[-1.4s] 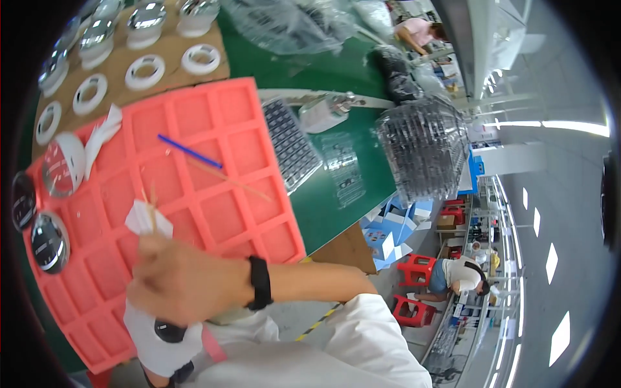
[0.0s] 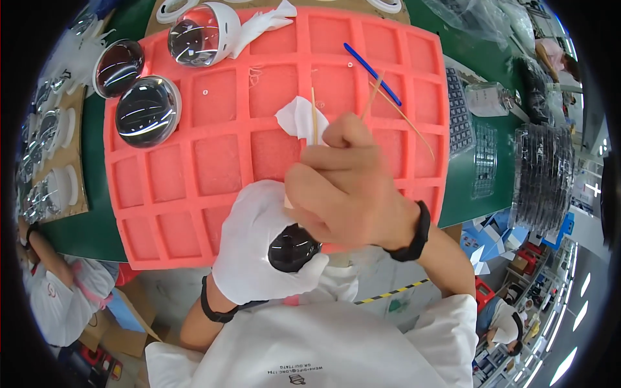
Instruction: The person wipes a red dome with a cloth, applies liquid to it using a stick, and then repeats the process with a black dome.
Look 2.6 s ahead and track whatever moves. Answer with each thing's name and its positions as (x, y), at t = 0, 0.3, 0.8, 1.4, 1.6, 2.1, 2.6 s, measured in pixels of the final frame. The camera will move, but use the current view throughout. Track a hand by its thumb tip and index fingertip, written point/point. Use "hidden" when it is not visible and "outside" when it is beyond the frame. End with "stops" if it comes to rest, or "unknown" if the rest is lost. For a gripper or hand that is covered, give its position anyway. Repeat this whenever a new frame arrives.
thin wooden stick: (372, 97) (341, 134) (370, 152) (404, 176) (408, 174) stops
small white wiping cloth: hidden hidden (399, 232) (350, 240) (352, 246) (312, 261) (314, 250)
left hand: (312, 260)/(308, 215) (310, 261)/(305, 214) (300, 248)/(319, 228) (320, 266)/(321, 219) (317, 266)/(315, 220) stops
right hand: (302, 209)/(312, 211) (294, 245)/(300, 250) (409, 188)/(429, 176) (330, 215)/(342, 220) (331, 216)/(346, 232) (332, 216)/(351, 248) (335, 218)/(356, 244)

